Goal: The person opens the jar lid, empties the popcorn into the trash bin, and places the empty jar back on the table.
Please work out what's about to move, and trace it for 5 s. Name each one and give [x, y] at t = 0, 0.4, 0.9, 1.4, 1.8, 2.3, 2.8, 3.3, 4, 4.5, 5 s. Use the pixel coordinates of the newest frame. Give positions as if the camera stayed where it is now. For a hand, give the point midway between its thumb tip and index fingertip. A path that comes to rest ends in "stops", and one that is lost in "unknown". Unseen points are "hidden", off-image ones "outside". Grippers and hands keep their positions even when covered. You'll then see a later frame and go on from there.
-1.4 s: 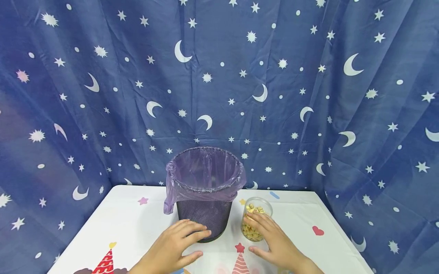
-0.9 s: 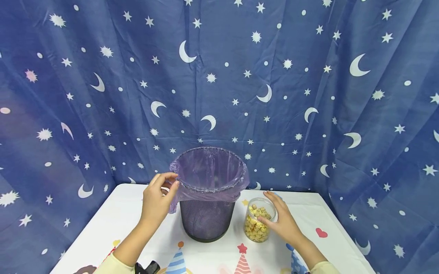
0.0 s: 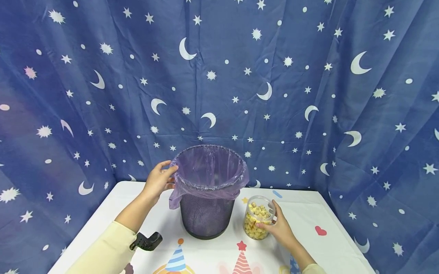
clear plastic popcorn jar: [258, 220] [258, 220] [259, 222] [257, 232] [254, 242] [251, 249] [250, 254] [249, 254] [242, 257] stops
clear round jar lid: [261, 206] [261, 206] [261, 209] [260, 219] [257, 228] [255, 237] [253, 243] [252, 244] [245, 247] [244, 247] [241, 246]
left hand: [174, 164] [175, 163] [175, 164] [175, 163] [175, 163] [175, 163] [175, 163] [174, 163] [174, 164] [169, 174] [178, 203]
right hand: [264, 211] [263, 213] [263, 215] [262, 225] [260, 234] [258, 242] [256, 247] [256, 247] [248, 249] stops

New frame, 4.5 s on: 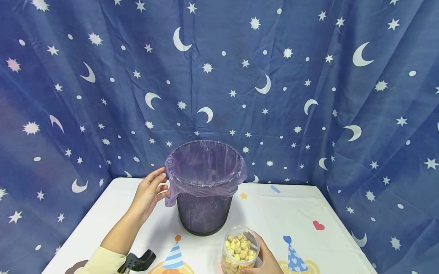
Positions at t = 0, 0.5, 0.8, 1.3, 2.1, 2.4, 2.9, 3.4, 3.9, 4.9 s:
left hand: [164, 172] [174, 201] [187, 216] [213, 231] [227, 241] [228, 241] [228, 241] [228, 243] [230, 247] [231, 247]
right hand: [245, 246] [242, 246] [242, 246] [239, 246] [240, 246] [240, 245] [239, 245] [241, 237] [235, 240] [234, 241]

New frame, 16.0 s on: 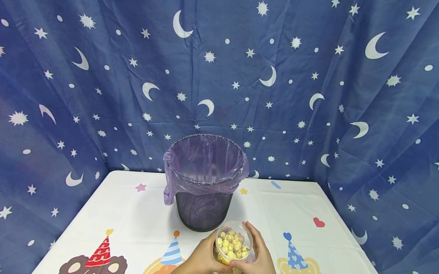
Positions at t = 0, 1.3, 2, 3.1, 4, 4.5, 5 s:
clear round jar lid: [235, 240] [234, 240] [234, 239] [235, 238] [249, 230] [259, 225] [267, 219]
right hand: [238, 239] [238, 240] [238, 239] [239, 237] [253, 229] [263, 225] [271, 221]

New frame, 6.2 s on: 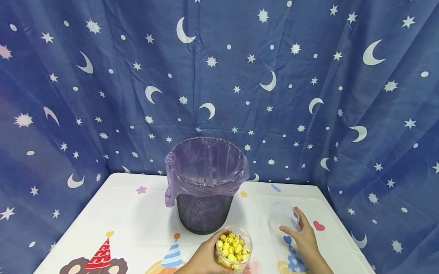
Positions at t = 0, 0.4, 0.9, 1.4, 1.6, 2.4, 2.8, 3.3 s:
right hand: [288, 216] [289, 215] [290, 216] [288, 219] [288, 219] [290, 214] [275, 175] [246, 149]

